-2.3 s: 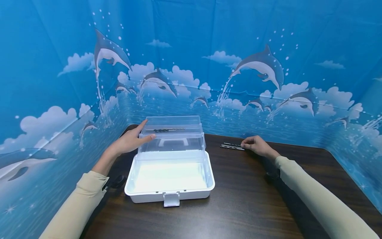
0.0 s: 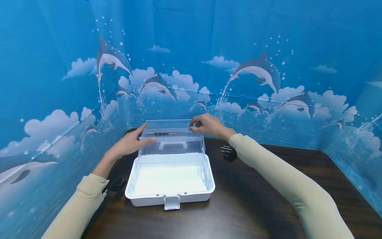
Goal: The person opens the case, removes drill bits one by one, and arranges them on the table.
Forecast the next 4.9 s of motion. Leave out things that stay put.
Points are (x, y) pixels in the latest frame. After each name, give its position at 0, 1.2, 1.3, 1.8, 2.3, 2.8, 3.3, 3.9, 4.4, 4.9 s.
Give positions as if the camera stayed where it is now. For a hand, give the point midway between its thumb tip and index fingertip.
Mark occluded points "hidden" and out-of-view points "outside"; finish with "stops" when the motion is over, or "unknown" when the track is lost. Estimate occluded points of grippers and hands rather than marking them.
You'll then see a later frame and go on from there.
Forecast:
black and silver twist drill bit: (165, 133) (166, 134) (166, 134) (165, 133) (171, 128) (185, 124) (207, 124) (224, 137) (232, 144) (232, 145)
right hand: (184, 129) (168, 136) (169, 135) (170, 134) (176, 130) (190, 126) (211, 127) (227, 138) (234, 146) (234, 147)

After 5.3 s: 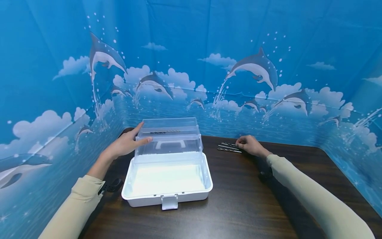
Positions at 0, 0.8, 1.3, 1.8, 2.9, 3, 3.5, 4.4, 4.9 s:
thin silver drill bit: (170, 131) (170, 131) (170, 131) (170, 131) (170, 131) (170, 132) (170, 132) (175, 125) (191, 122)
right hand: (232, 145) (220, 134) (200, 125) (181, 124) (173, 133) (173, 133) (173, 133) (180, 127) (198, 122)

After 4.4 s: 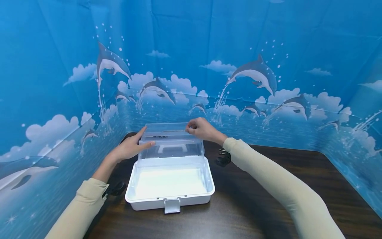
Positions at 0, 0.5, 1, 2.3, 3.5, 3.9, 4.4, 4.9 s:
thin silver drill bit: (177, 129) (193, 125) (214, 127) (232, 150) stops
right hand: (182, 131) (200, 126) (221, 129) (238, 152) (234, 142) (213, 134) (183, 130) (164, 137)

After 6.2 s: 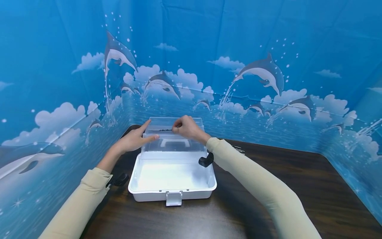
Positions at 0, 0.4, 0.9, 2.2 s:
dark twist drill bit: (162, 130) (167, 126) (196, 121) hidden
right hand: (168, 130) (174, 127) (202, 122) unknown

